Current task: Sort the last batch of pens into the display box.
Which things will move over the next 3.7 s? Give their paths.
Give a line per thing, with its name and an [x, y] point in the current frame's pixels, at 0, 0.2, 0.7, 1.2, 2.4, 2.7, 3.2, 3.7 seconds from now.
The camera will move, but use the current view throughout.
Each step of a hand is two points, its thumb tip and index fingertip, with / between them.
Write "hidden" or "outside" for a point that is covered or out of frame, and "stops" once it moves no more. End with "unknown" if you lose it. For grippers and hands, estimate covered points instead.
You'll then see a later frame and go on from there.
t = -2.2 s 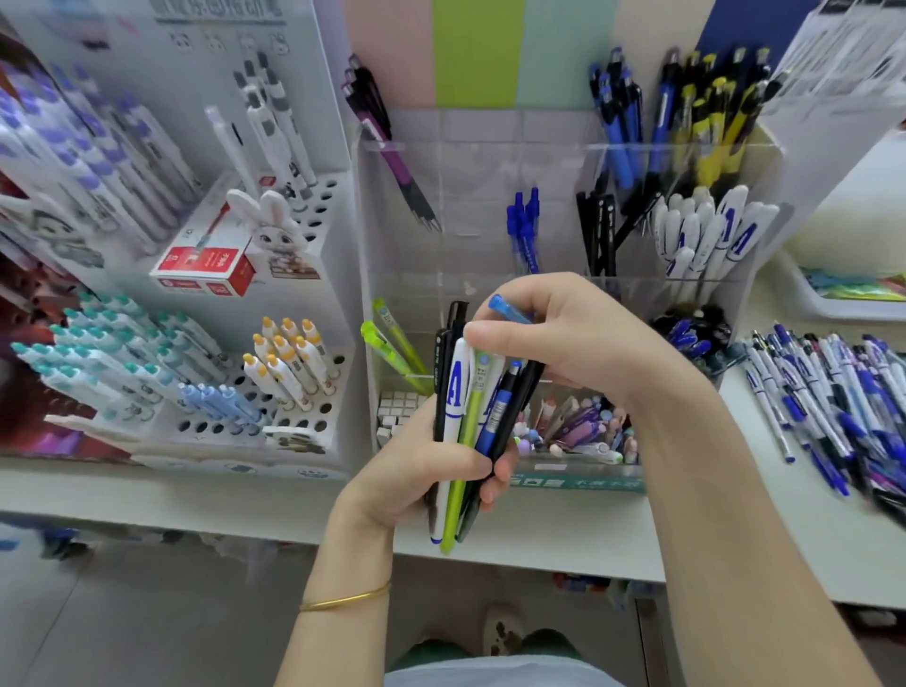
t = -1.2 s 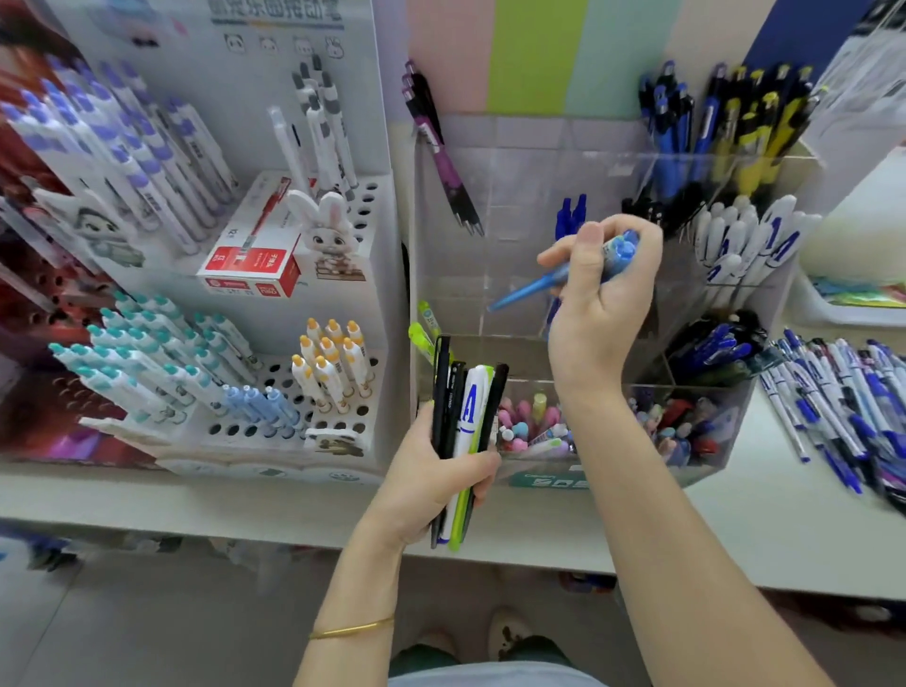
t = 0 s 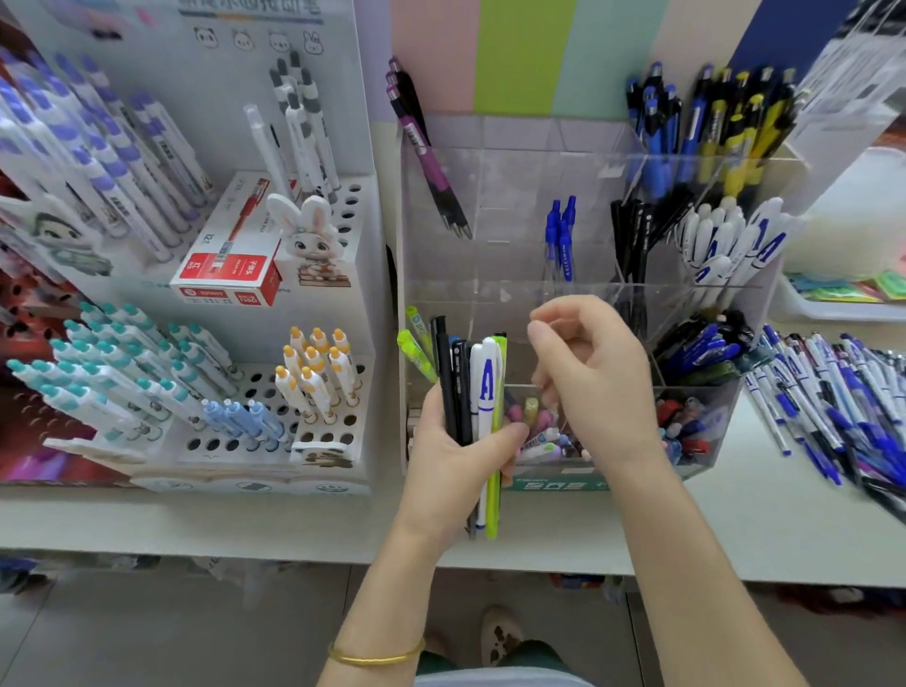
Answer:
bunch of assorted pens: [470, 418] [496, 410] [524, 414] [533, 417] [605, 331] [658, 313] [665, 309] [654, 324]
light blue pens: [489, 355] [467, 367] stops
pair of white pens with blue clips: [484, 411] [512, 403] [539, 416] [563, 413] [767, 344] [845, 226] [820, 209] [729, 241]
lime green pen: [495, 436] [523, 436] [550, 441] [559, 419] [622, 365] [681, 350] [695, 352] [686, 365]
left hand: [528, 425]/[499, 384] [550, 411]/[523, 369] [587, 430]/[564, 396] [558, 378]/[572, 371] [642, 348]/[625, 331] [703, 330]/[684, 312] [730, 331]/[686, 311] [705, 337]/[688, 318]
right hand: [526, 330]/[529, 315] [490, 361]/[496, 327] [539, 356]/[533, 333] [563, 355]/[559, 336] [831, 289]/[865, 282] outside [847, 169]/[870, 142] [771, 214]/[766, 210]

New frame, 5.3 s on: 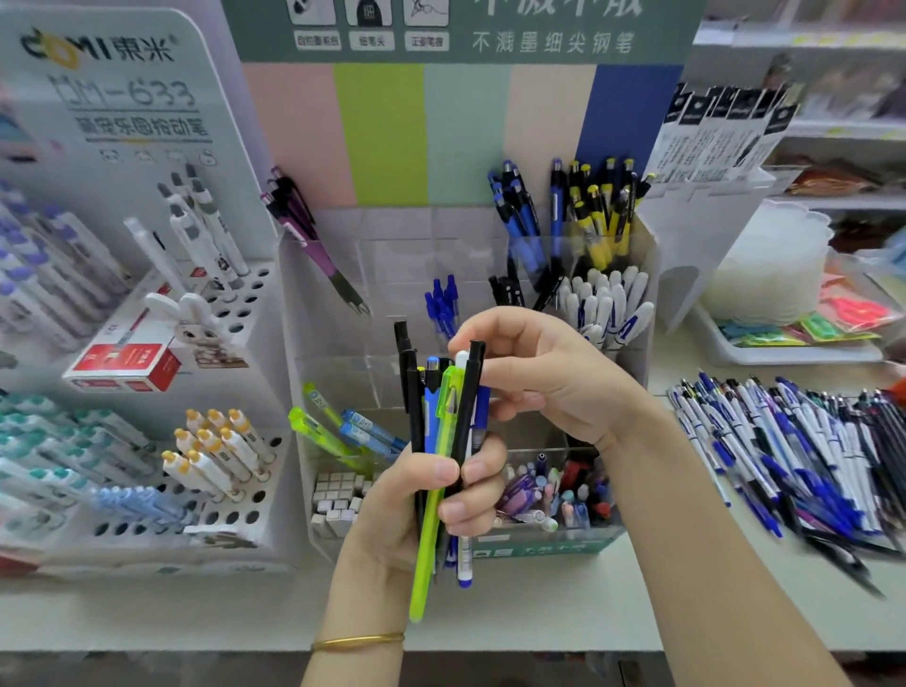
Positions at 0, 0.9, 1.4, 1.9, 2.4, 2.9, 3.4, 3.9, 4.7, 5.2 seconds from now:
bunch of assorted pens: [442, 446] [441, 447] [442, 459] [444, 471] [433, 462] [451, 470] [448, 471] [384, 482] [272, 505] [256, 504]
pair of white pens with blue clips: [464, 460] [468, 419] [470, 416] [518, 359] [585, 367] [531, 417] [510, 415] stops
lime green pen: [435, 493] [427, 497] [431, 511] [436, 525] [435, 511] [463, 515] [469, 511] [407, 515] [383, 393] [315, 412]
translucent blue pen: [480, 418] [473, 456] [466, 476] [460, 495] [453, 515] [437, 513] [420, 511] [401, 508] [276, 517] [261, 516]
left hand: [493, 455]/[507, 451] [473, 471]/[512, 438] unknown
right hand: [467, 371]/[455, 358] [489, 356]/[474, 343] [483, 355]/[469, 351] [546, 297]/[531, 283] [613, 328]/[608, 317] [537, 387]/[529, 385] [549, 383]/[533, 364] [408, 443]/[397, 405] [398, 355]/[392, 320] [319, 383]/[300, 348]

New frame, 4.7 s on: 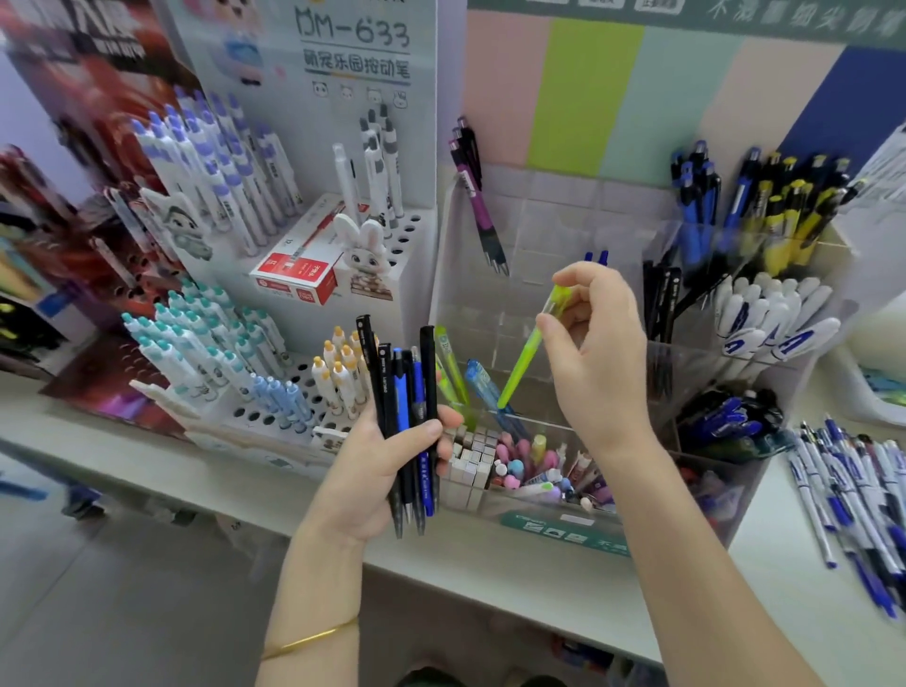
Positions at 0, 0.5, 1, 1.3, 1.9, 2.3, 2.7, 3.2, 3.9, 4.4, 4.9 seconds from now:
bunch of assorted pens: [403, 425] [395, 419] [397, 414] [424, 414] [587, 403] [573, 392] [490, 388] [508, 373] [521, 372] [504, 369] [521, 336]
lime green pen: [531, 347] [467, 349] [459, 362] stops
translucent blue pen: [423, 432] [418, 426] [421, 420] [447, 421] [623, 405] [607, 384] [585, 308] [617, 283] [608, 285] stops
bunch of black pens: hidden hidden hidden hidden hidden hidden hidden hidden [545, 380] [571, 362] [618, 339]
left hand: [451, 425]/[445, 389] [435, 432]/[443, 382] [433, 421]/[446, 365] [468, 429]/[481, 374] [633, 434]/[656, 419] [622, 417]/[628, 392] [538, 408]/[548, 378] [541, 375]/[555, 341] [570, 374]/[592, 367] [538, 363]/[575, 364] [541, 348]/[535, 350]
right hand: [545, 316]/[552, 280] [468, 325]/[462, 288] [451, 348]/[430, 333] [491, 281]/[480, 260] [652, 312]/[686, 294] [646, 354]/[625, 353] [636, 310]/[638, 303] [629, 290]/[637, 289] [529, 319]/[531, 344] [581, 291]/[581, 326] [565, 280]/[583, 294]

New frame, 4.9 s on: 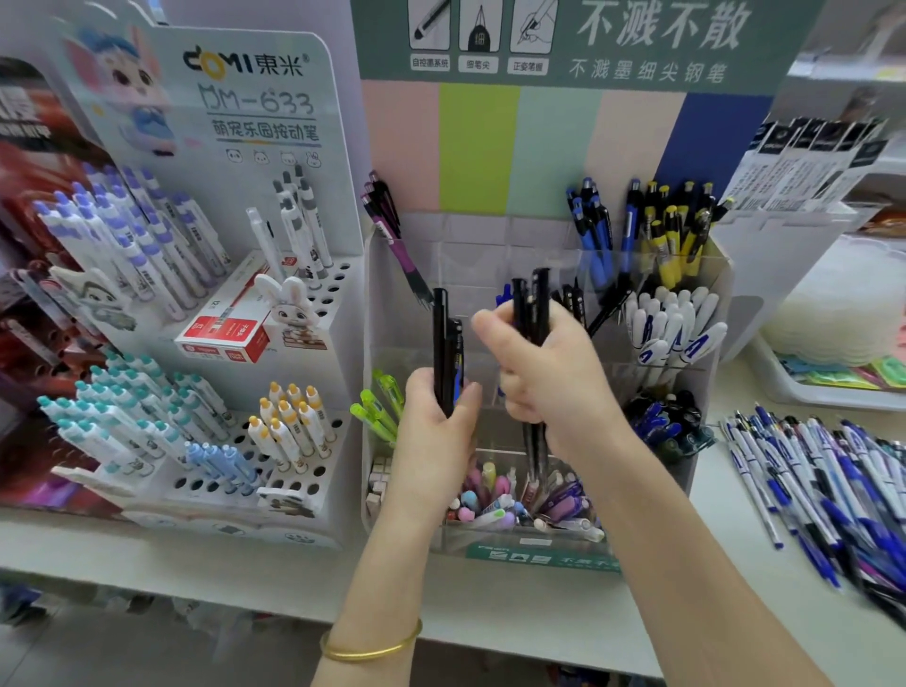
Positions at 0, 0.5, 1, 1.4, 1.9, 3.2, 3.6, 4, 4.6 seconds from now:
bunch of assorted pens: [449, 371] [484, 375] hidden hidden hidden hidden hidden hidden hidden
bunch of black pens: [532, 365] [531, 368] [610, 354] [679, 384] [669, 260] [580, 309] [612, 301] stops
blue and yellow pen pair: [457, 368] [486, 375] [483, 408] [519, 403] [524, 367] [505, 365] [549, 358] [591, 354] [680, 182]
left hand: [469, 380]/[463, 384] [522, 404]/[500, 385] [498, 388]/[512, 410] [547, 406]/[552, 425] [548, 381]/[556, 385] [520, 357]/[536, 358] [566, 354]/[594, 356] [618, 338]/[642, 359] [610, 293]/[625, 290]
right hand: [475, 318]/[495, 327] [500, 324]/[512, 323] [575, 306]/[603, 290] [608, 360]/[593, 383] [612, 251]/[623, 270] [585, 335]/[602, 285] [621, 300]/[619, 277] [593, 307]/[583, 318] [681, 140]/[686, 141]

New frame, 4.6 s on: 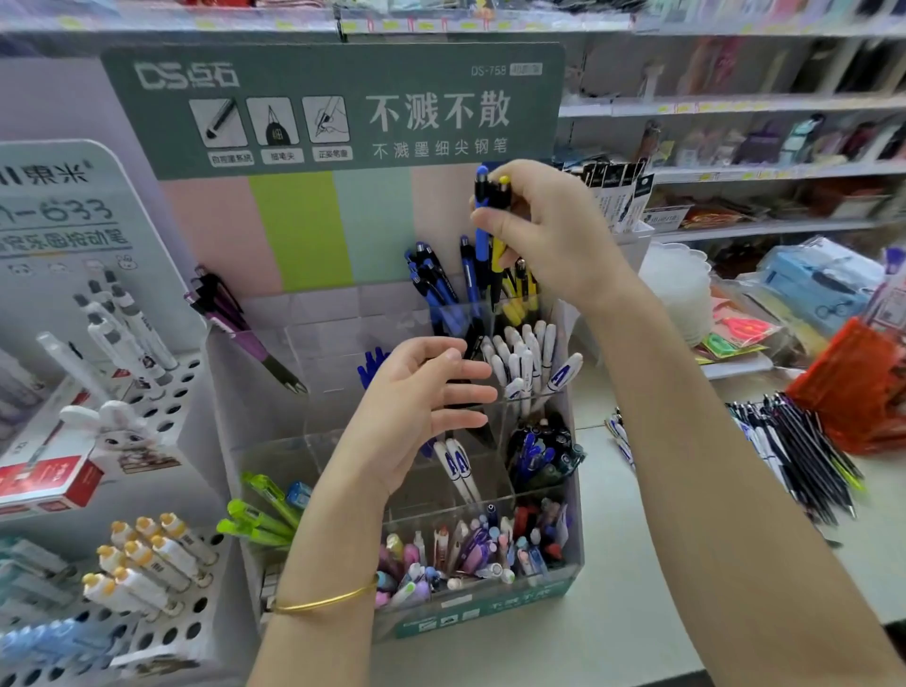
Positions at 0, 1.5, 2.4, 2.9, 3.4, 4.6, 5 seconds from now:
blue and yellow pen pair: [490, 241] [493, 285] hidden hidden hidden hidden hidden
bunch of white, blue and yellow pens: [653, 458] [653, 458] [653, 458] [655, 443] [641, 449] [621, 439] [638, 432]
left hand: [454, 349]/[469, 342] [467, 370]/[484, 362] [698, 479]/[684, 480] [674, 443]/[620, 434] [650, 447]/[601, 420] [620, 447]/[600, 425] [640, 425]/[623, 411]
right hand: [479, 208]/[486, 206] [513, 257]/[479, 233] [756, 419]/[736, 402] [737, 430]/[734, 414] [706, 415]/[698, 400] stops

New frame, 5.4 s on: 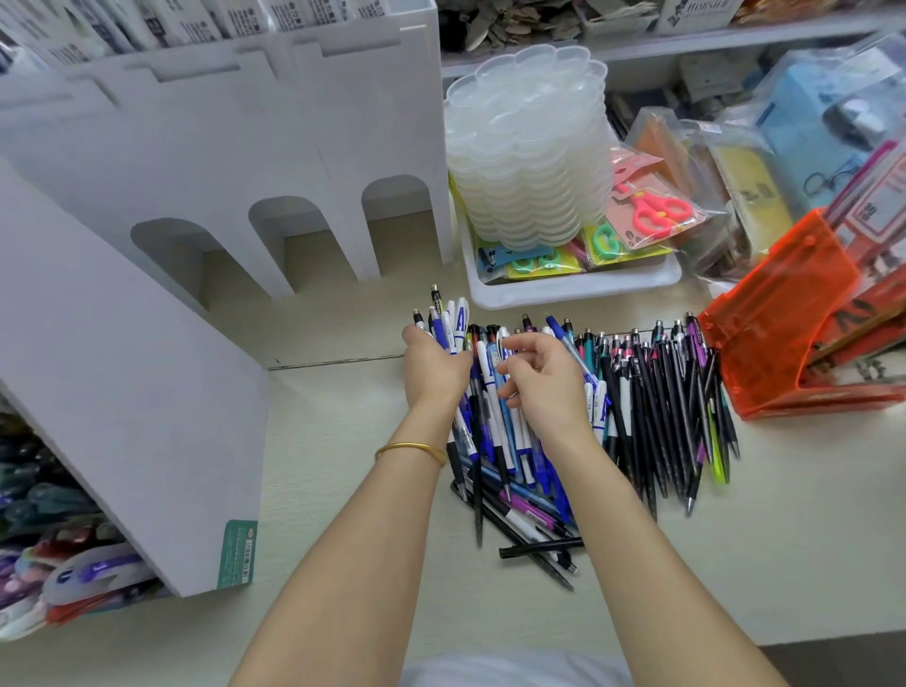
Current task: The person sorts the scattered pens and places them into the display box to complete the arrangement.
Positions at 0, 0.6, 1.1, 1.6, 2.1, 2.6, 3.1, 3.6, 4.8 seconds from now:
bunch of white, blue and yellow pens: [450, 365] [457, 358] [458, 371] [453, 375] [419, 373] [365, 359] [343, 367] [354, 392] [327, 335]
left hand: [466, 347]/[433, 336] [462, 346]/[432, 327] [465, 366]/[423, 322] [463, 375]/[414, 326] [430, 346]/[409, 337] [367, 320]/[362, 329] [338, 323]/[334, 329] [356, 368]/[346, 346] [335, 330]/[275, 273]
right hand: [516, 360]/[503, 340] [520, 365]/[505, 342] [520, 365]/[507, 341] [515, 369]/[504, 346] [499, 376]/[484, 354] [429, 419]/[408, 393] [405, 421]/[388, 417] [367, 374]/[337, 379] [397, 371]/[342, 383]

